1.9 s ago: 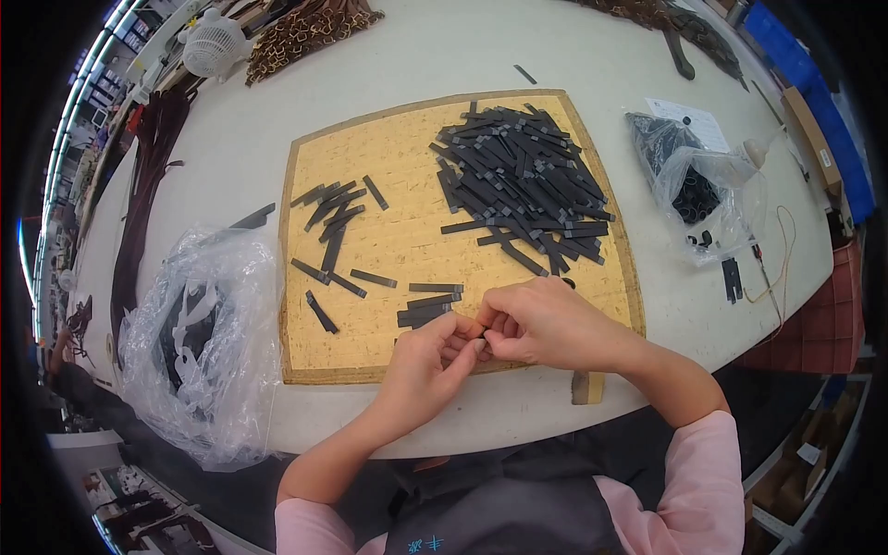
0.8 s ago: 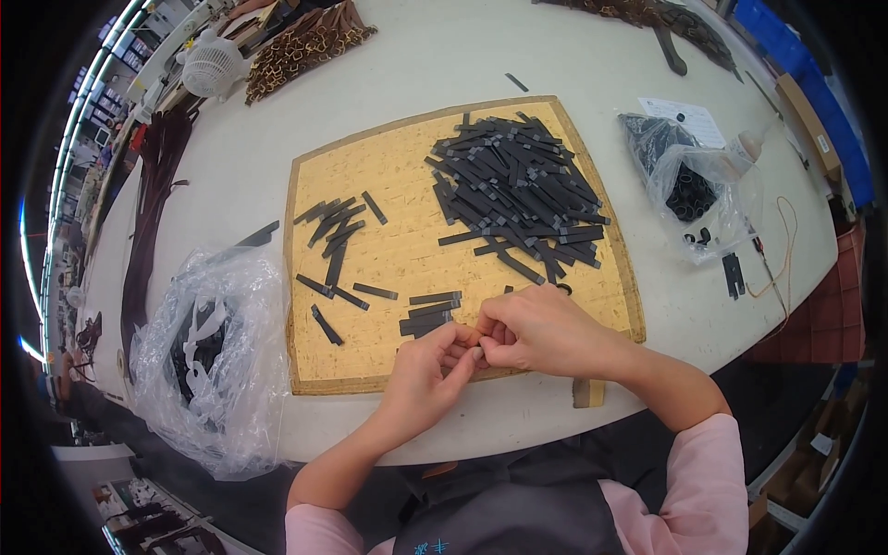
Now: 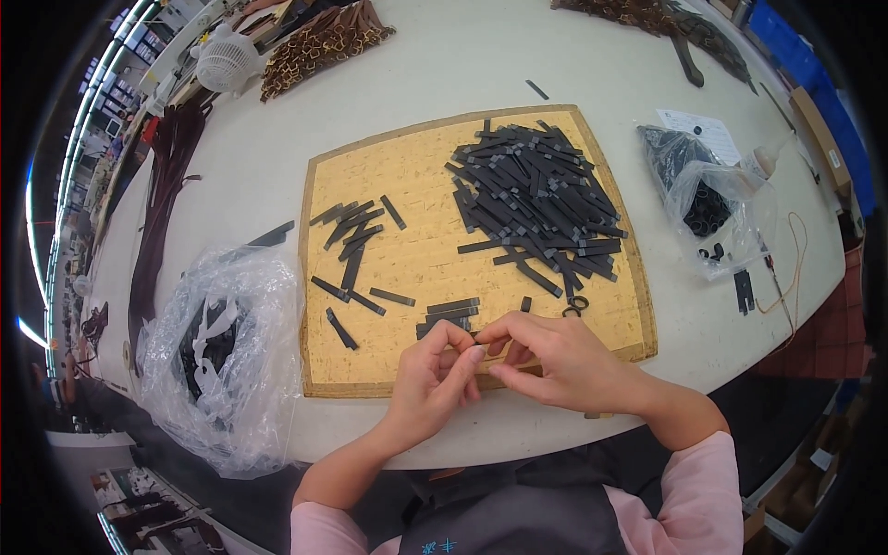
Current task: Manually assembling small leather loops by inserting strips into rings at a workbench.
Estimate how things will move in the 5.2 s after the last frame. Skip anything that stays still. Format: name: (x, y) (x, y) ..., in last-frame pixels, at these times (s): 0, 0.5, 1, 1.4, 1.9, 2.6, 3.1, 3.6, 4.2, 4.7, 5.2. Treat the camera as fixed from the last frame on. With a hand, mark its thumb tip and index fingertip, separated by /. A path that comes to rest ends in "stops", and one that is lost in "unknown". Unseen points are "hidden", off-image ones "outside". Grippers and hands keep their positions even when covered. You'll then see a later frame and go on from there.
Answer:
small black leather loop: (479, 337) (486, 355) (558, 306) (573, 307) hidden hidden hidden hidden hidden hidden hidden
black leather loop strip: hidden hidden hidden hidden (451, 339) (484, 345) (479, 327) (487, 358) (488, 375) (481, 341) (482, 338)
left hand: (478, 353)/(475, 355) (459, 332)/(477, 353) (476, 348)/(462, 335) (442, 327)/(437, 322) (415, 327)/(407, 304) (461, 353)/(459, 345) (459, 336)/(445, 328) (475, 369)/(488, 349) (475, 369)/(477, 363) (465, 346)/(458, 327) (469, 351)/(467, 337)
right hand: (494, 369)/(494, 342) (482, 368)/(492, 341) (557, 319)/(555, 296) (579, 316)/(575, 296) (461, 348)/(450, 329) (474, 352)/(482, 338) (524, 294)/(506, 302) (502, 347)/(506, 347) (499, 367)/(485, 359) (495, 357)/(479, 333) (490, 346)/(489, 327)

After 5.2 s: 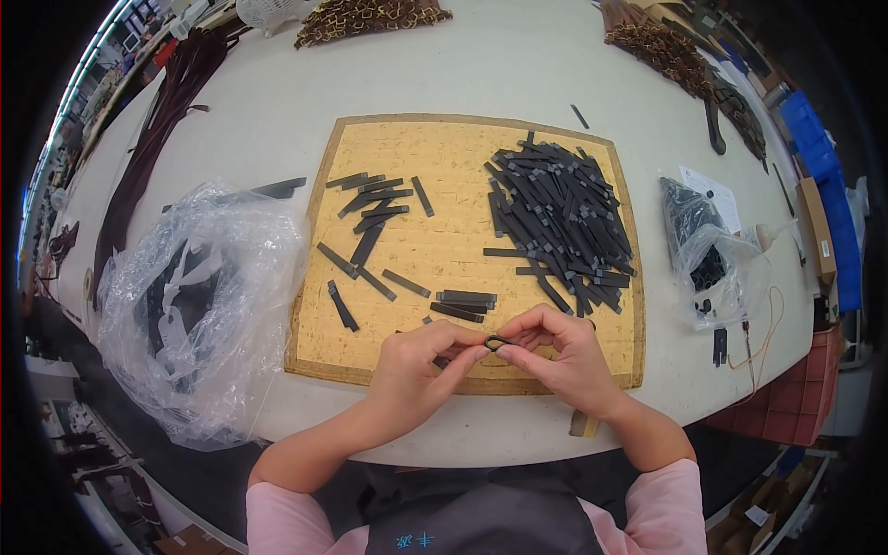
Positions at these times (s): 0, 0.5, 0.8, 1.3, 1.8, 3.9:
left hand: (480, 353)/(480, 339) (481, 354)/(482, 351) (479, 353)/(478, 352) stops
right hand: (503, 352)/(504, 333) (507, 353)/(507, 338) (505, 360)/(496, 349) stops

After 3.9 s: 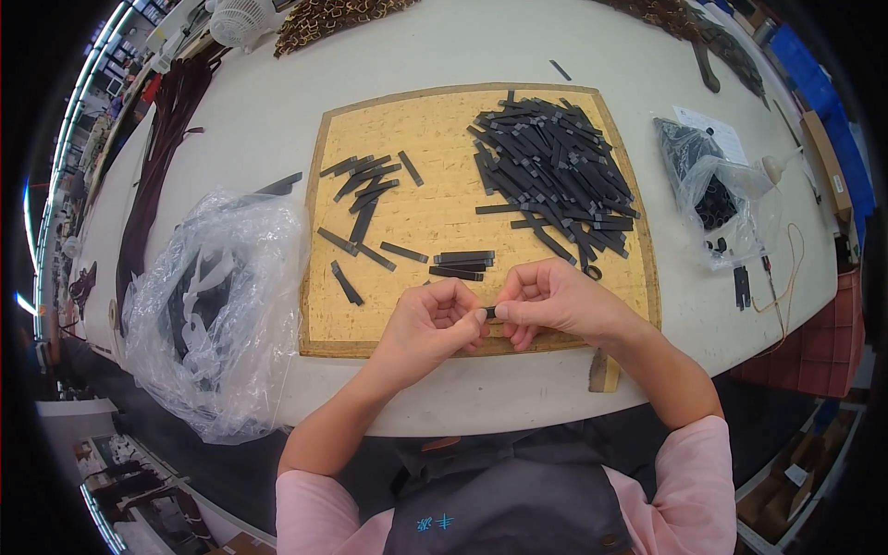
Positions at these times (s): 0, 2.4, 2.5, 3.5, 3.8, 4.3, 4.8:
black leather loop strip: (490, 312) (504, 326) (505, 326) (497, 318) (505, 312) (503, 317) (511, 322)
left hand: (485, 312)/(477, 319) (477, 332)/(492, 317) (477, 332)/(493, 316) (477, 327)/(489, 310) (488, 326)/(498, 306) (476, 331)/(497, 302) (501, 334)/(503, 314)

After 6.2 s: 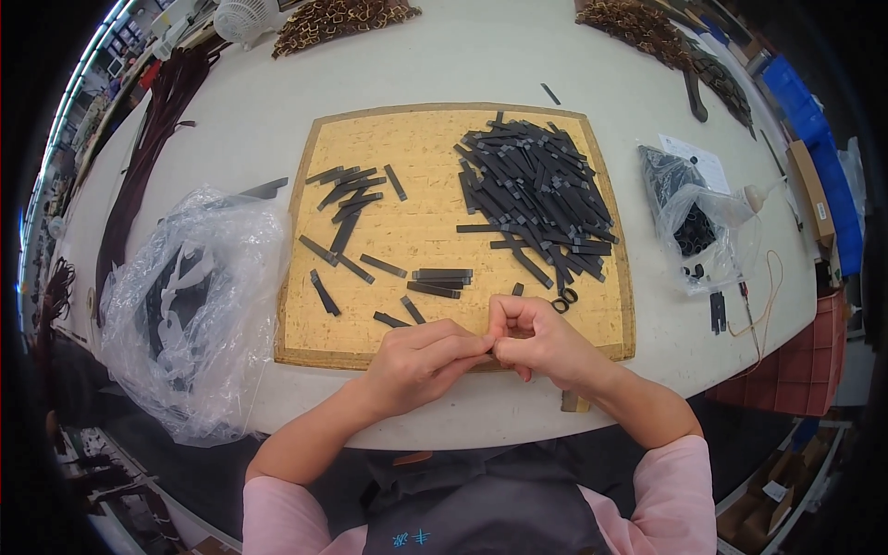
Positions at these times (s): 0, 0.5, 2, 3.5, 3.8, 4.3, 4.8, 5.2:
black leather loop strip: (491, 350) (488, 343) (476, 319) (468, 316) (474, 313) (486, 318) (486, 340) (561, 295)
left hand: (475, 356)/(485, 343) (472, 353)/(480, 338) (466, 330)/(467, 322) (458, 323)/(460, 325) (464, 323)/(463, 326) (479, 339)/(472, 314) (486, 350)/(480, 326) (395, 264)/(393, 248)
right hand: (491, 349)/(493, 345) (487, 350)/(487, 346) (483, 329)/(490, 320) (483, 332)/(490, 321) (484, 329)/(489, 321) (489, 305)/(484, 322) (487, 329)/(474, 342) (554, 289)/(564, 288)

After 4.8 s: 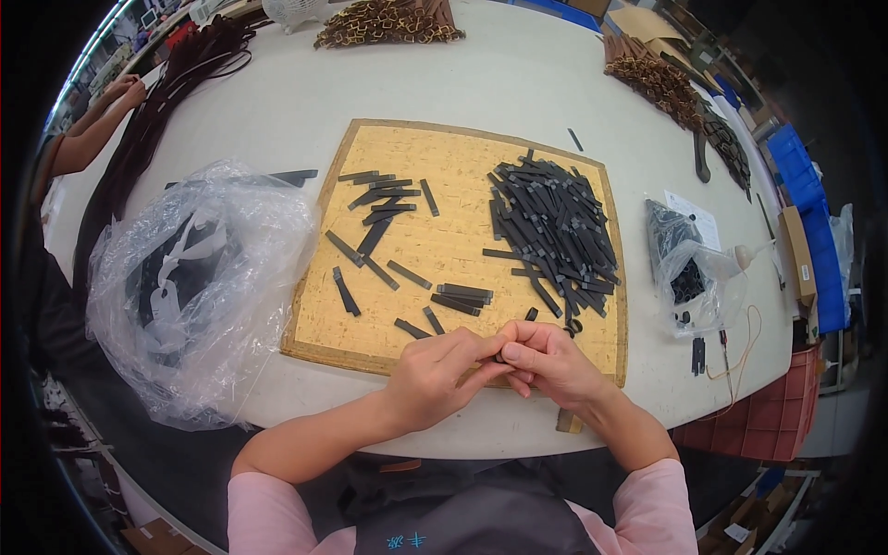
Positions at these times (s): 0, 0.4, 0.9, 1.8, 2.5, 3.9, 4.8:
black leather loop strip: (499, 357) (568, 323) stops
black leather loop strip: hidden hidden (460, 301) (457, 296) (484, 362) (483, 316) (492, 319)
left hand: (499, 366)/(500, 342) (429, 274)/(427, 259) (440, 312)/(449, 294) (417, 287)/(416, 283) (481, 362)/(491, 360) (464, 320)/(462, 315) (470, 327)/(465, 322)
right hand: (505, 346)/(488, 357) (564, 318)/(572, 317) (478, 314)/(481, 301) (470, 317)/(476, 311) (491, 357)/(467, 371) (653, 543)/outside outside

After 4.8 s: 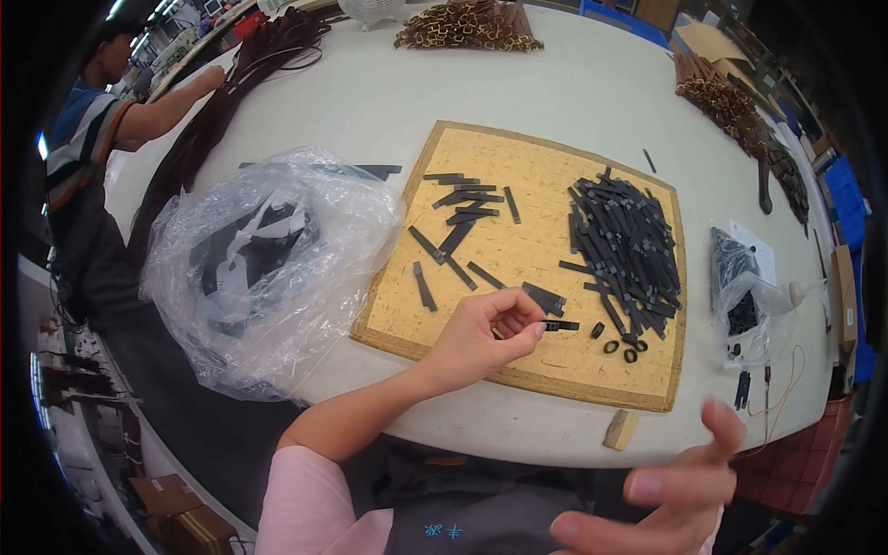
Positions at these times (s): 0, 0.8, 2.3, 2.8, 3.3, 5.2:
black leather loop strip: (559, 326) (541, 322) (546, 349) (541, 347) (538, 342) (537, 339)
left hand: (538, 331)/(533, 327) (531, 324)/(528, 319) (538, 354)/(530, 351) (536, 349)/(527, 348) (534, 341)/(527, 344) (533, 339)/(526, 340)
right hand: outside outside (554, 351)/(553, 342) (553, 350)/(548, 348) (548, 349)/(546, 343) (543, 337)/(546, 344)

